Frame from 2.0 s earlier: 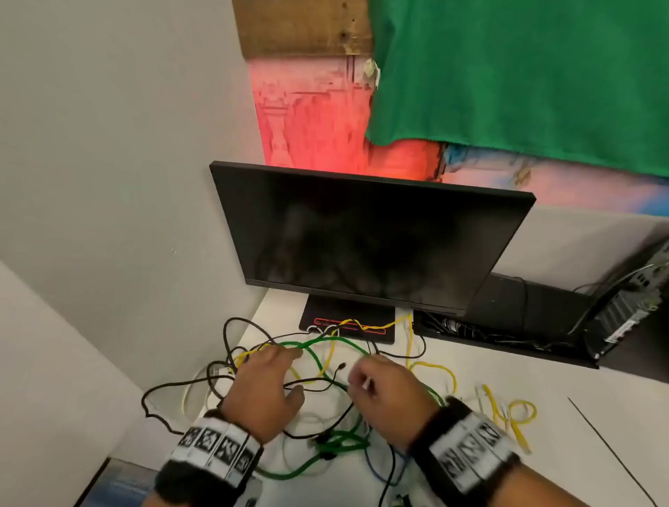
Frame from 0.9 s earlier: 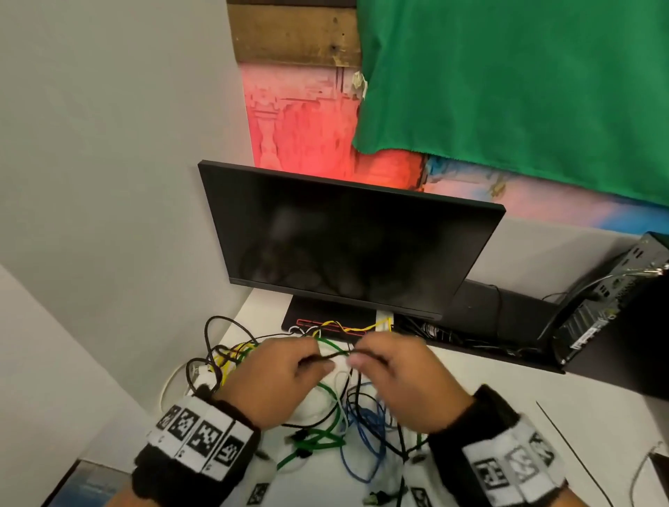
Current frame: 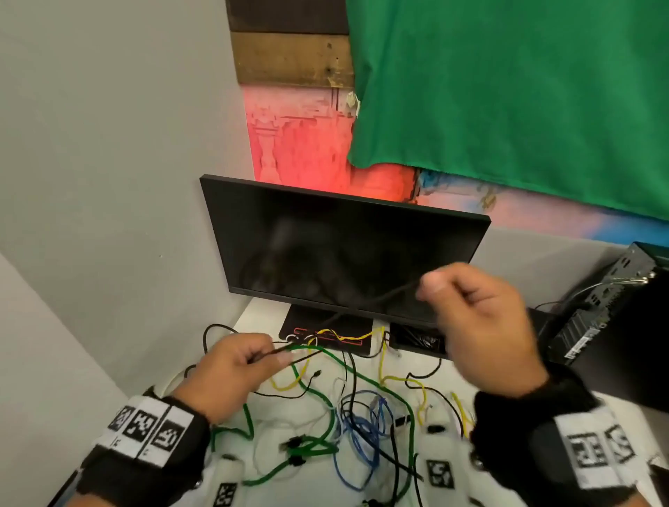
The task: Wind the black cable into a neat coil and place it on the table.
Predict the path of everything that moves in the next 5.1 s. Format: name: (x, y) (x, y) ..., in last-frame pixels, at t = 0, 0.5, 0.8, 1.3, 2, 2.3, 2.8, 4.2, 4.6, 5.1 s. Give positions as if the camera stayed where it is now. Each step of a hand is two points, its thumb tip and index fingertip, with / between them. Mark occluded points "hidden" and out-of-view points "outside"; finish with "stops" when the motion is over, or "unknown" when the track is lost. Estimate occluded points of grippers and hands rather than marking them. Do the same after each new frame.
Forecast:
black cable: (334, 319) (329, 357) (352, 320) (339, 340) (347, 361) (322, 368) (313, 399) (330, 377) (324, 375) (337, 374)
left hand: (292, 358)/(252, 375) (339, 363)/(319, 371) (279, 337)/(254, 356) (322, 352)/(300, 370) (278, 403)/(277, 409) (293, 389)/(299, 405) (313, 366)/(311, 379) (318, 352)/(325, 368) (293, 322)/(286, 343) (311, 373)/(314, 373)
right hand: (429, 274)/(417, 291) (331, 367)/(329, 363) (470, 289)/(455, 304) (359, 331)/(361, 350) (469, 310)/(470, 318) (401, 357)/(406, 327) (297, 417)/(306, 383) (344, 387)/(328, 349) (341, 385)/(348, 394) (370, 355)/(371, 366)

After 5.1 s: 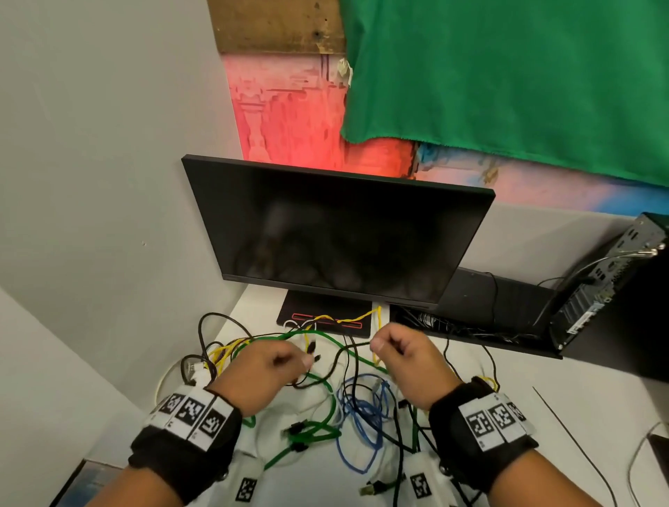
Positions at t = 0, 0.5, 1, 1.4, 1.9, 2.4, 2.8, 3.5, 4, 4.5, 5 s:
black cable: (337, 361) (334, 340) (327, 337) (321, 372) (337, 368) (350, 373) (354, 383) (352, 382) (350, 385) (342, 394) (317, 366)
left hand: (309, 360)/(313, 360) (330, 354)/(333, 369) (295, 328)/(308, 322) (319, 340)/(318, 368) (328, 348)/(328, 370) (327, 395)/(351, 359) (333, 365)/(341, 361) (346, 395)/(358, 383) (335, 360)/(351, 384) (345, 392)/(351, 390) (293, 336)/(304, 360)
right hand: (371, 339)/(372, 350) (356, 337)/(358, 350) (360, 382)/(364, 393) (320, 348)/(330, 360) (351, 337)/(367, 368) (369, 344)/(373, 375) (365, 364)/(378, 387) (373, 362)/(376, 397) (374, 361)/(371, 393) (359, 369)/(361, 401) (352, 375)/(361, 386)

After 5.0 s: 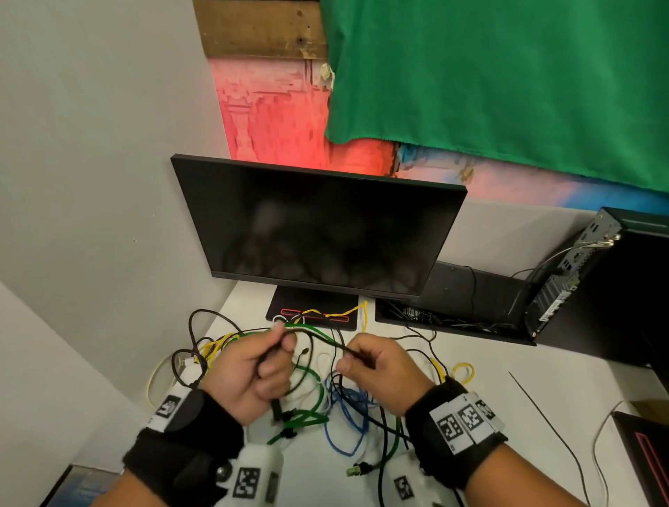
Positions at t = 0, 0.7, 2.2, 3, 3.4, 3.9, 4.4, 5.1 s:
black cable: (303, 350) (287, 357) (286, 344) (243, 271) (165, 100) (237, 155) (230, 198) (279, 326)
left hand: (280, 322)/(290, 344) (297, 323)/(301, 357) (265, 305)/(269, 328) (228, 238)/(233, 255) (132, 56)/(124, 63) (206, 109)/(209, 121) (195, 148)/(200, 166) (277, 300)/(267, 337)
right hand: (337, 358)/(345, 369) (294, 352)/(296, 366) (351, 347)/(357, 351) (345, 354)/(329, 320) (353, 407)/(350, 407) (390, 260)/(382, 267) (312, 283)/(311, 295) (292, 310)/(307, 313)

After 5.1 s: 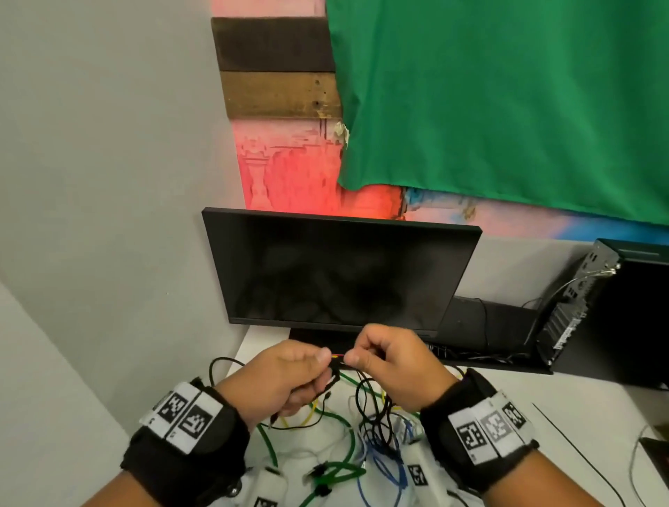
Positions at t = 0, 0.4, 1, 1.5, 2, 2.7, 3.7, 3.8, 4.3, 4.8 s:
black cable: (332, 374) (275, 328) (233, 280) (284, 309) (321, 342) (358, 387) (345, 350) (342, 343) (350, 357) (359, 398)
left hand: (331, 348)/(323, 387) (261, 286)/(260, 317) (203, 241)/(206, 266) (265, 267)/(271, 296) (315, 300)/(318, 331) (365, 370)/(354, 404) (326, 336)/(328, 370) (318, 332)/(322, 365) (324, 335)/(325, 371) (353, 374)/(338, 413)
right hand: (345, 358)/(355, 359) (368, 395)/(370, 396) (400, 384)/(402, 409) (376, 333)/(378, 321) (366, 326)/(370, 339) (346, 377)/(361, 367) (346, 364)/(341, 355) (359, 353)/(364, 344) (366, 352)/(390, 379) (410, 316)/(382, 316)

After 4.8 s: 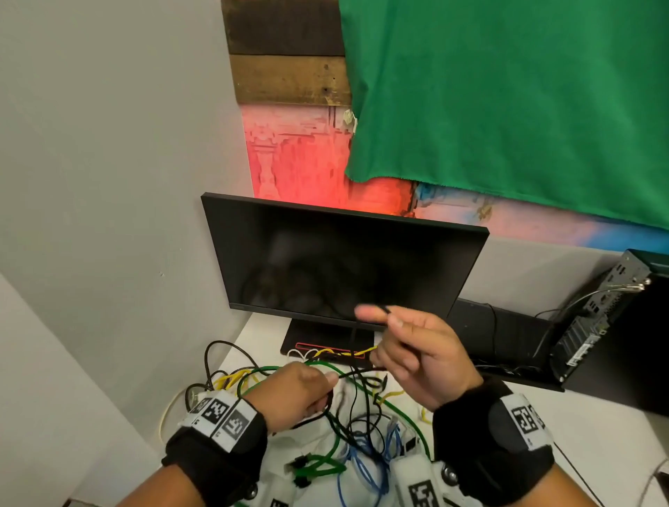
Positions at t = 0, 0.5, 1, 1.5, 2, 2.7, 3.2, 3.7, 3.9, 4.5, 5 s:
black cable: (332, 397) (296, 450) (227, 431) (209, 408) (210, 409) (252, 383) (264, 352) (299, 402) (291, 381) (275, 355) (298, 381)
left hand: (335, 371)/(315, 409) (304, 414)/(287, 445) (230, 392)/(223, 423) (202, 374)/(201, 396) (206, 374)/(205, 400) (253, 342)/(245, 372) (260, 315)/(274, 334) (299, 358)/(306, 398) (283, 342)/(274, 370) (269, 316)/(267, 343) (300, 334)/(319, 339)
right hand: (386, 318)/(361, 315) (414, 266)/(391, 271) (414, 385)/(439, 369) (487, 369)/(486, 386) (432, 372)/(425, 354) (324, 367)/(322, 364) (302, 405)/(314, 410) (308, 369)/(329, 374) (332, 359)/(349, 382) (349, 353)/(345, 362) (300, 455)/(325, 446)

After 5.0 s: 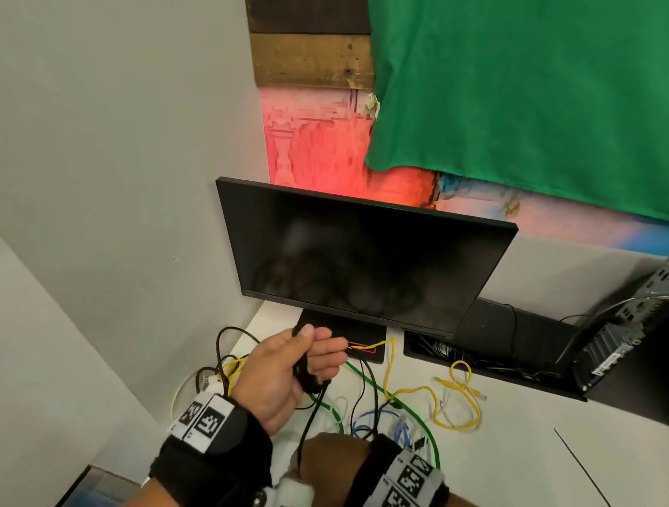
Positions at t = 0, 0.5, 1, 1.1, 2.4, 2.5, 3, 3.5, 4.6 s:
black cable: (306, 374) (253, 329) (305, 396) (318, 380) (283, 367) (289, 371) (267, 373) (260, 368) (313, 365)
left hand: (310, 327)/(330, 333) (243, 304)/(257, 295) (325, 347)/(324, 401) (333, 360)/(314, 399) (289, 336)/(279, 372) (299, 343)/(284, 379) (267, 349)/(253, 385) (268, 337)/(252, 375) (319, 354)/(327, 357)
right hand: (305, 448)/(331, 440) (333, 378)/(329, 386) (314, 370)/(329, 368) (326, 369)/(339, 360) (349, 353)/(342, 356) (354, 339)/(346, 371) (389, 399)/(389, 416) (387, 340)/(393, 332) (295, 436)/(299, 440)

